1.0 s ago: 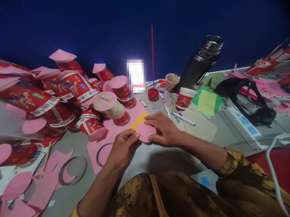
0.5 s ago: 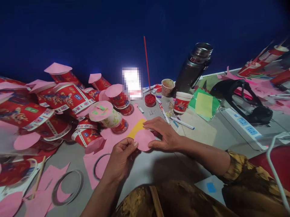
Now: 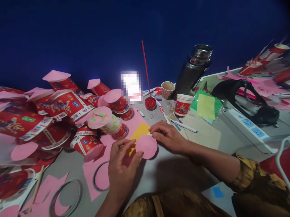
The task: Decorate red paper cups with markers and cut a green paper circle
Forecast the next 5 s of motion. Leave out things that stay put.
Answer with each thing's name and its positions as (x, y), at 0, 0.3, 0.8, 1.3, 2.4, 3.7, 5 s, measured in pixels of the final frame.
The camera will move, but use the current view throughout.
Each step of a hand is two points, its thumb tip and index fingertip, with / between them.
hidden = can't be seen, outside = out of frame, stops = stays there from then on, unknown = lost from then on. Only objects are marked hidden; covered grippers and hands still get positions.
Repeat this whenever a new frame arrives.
left hand: (138, 149)/(135, 142) (137, 145)/(135, 150) (140, 147)/(136, 158) (142, 149)/(138, 157) (145, 154)/(140, 161) (141, 149)/(143, 138) (143, 149)/(140, 157)
right hand: (152, 133)/(152, 136) (149, 137)/(154, 140) (148, 140)/(153, 141) (150, 137)/(155, 142) (153, 148)/(160, 145) (150, 154)/(145, 138) (151, 155)/(145, 139)

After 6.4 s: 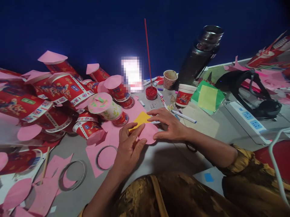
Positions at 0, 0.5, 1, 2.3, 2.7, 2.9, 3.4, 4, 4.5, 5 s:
left hand: (143, 138)/(144, 125) (144, 139)/(144, 125) (144, 139)/(144, 125) (140, 136)/(140, 136) (140, 135)/(137, 131) (144, 137)/(140, 125) (144, 139)/(140, 124) (152, 145)/(135, 124) (146, 135)/(127, 119) (147, 138)/(131, 120)
right hand: (152, 141)/(147, 121) (152, 142)/(147, 122) (150, 143)/(145, 124) (152, 132)/(147, 125) (153, 130)/(148, 120) (153, 142)/(147, 119) (154, 128)/(150, 115) (158, 125)/(151, 116) (155, 134)/(149, 116) (145, 142)/(139, 124)

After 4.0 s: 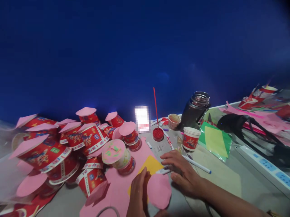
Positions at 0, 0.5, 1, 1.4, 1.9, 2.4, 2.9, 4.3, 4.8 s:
red paper cup with pink cone lid: (159, 190) (154, 184) (156, 188) (157, 188) (147, 193) (122, 193) (115, 192) (118, 191) (118, 191)
left hand: (165, 209)/(144, 172) (158, 191)/(137, 166) (158, 195)/(141, 167) (161, 199)/(142, 167) (147, 206)/(128, 173) (130, 196)/(105, 179) (127, 192)/(103, 176) outside/(159, 216) outside
right hand: (172, 179)/(163, 165) (169, 192)/(161, 165) (158, 204)/(151, 175) (167, 174)/(161, 162) (168, 164)/(165, 161) (167, 167)/(165, 165) (167, 168)/(165, 168) (165, 180)/(162, 175) (165, 181)/(162, 177)

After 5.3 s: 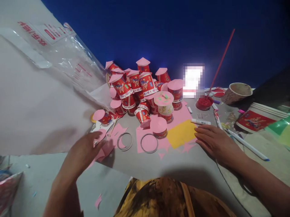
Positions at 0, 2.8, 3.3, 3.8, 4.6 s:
red paper cup: (258, 118) (253, 113) (246, 115) (202, 142) (238, 111)
stack of red paper cups: (254, 121) (254, 117) (244, 117) (202, 149) (202, 133)
left hand: (105, 141)/(103, 138) (189, 158)/(196, 150) unknown
right hand: (196, 139)/(193, 135) (262, 111)/(252, 108) (272, 121)/(260, 125) unknown

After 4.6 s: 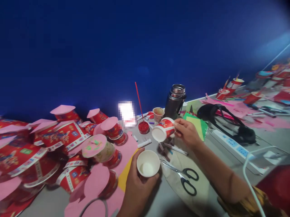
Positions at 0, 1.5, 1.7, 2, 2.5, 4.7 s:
red paper cup: (164, 130) (199, 101) (190, 108) (151, 158) (146, 164) hidden
stack of red paper cups: (148, 164) (187, 122) (198, 130) stops
left hand: (153, 171)/(142, 150) (186, 133)/(187, 115) (187, 139)/(181, 120) (149, 169)/(134, 150) (146, 174)/(131, 157) unknown
right hand: (173, 123)/(173, 127) (209, 106)/(210, 108) (201, 110)/(201, 112) (162, 157)/(165, 152) (156, 168)/(156, 166) unknown

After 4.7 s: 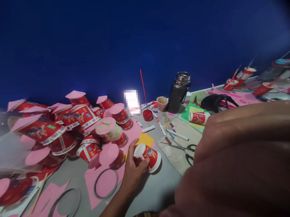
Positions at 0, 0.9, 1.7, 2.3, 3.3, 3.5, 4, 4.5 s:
red paper cup: hidden (148, 157) (145, 150) (142, 146) (139, 147) stops
white marker with blue end: (178, 135) hidden (173, 133) (160, 134) (163, 147) stops

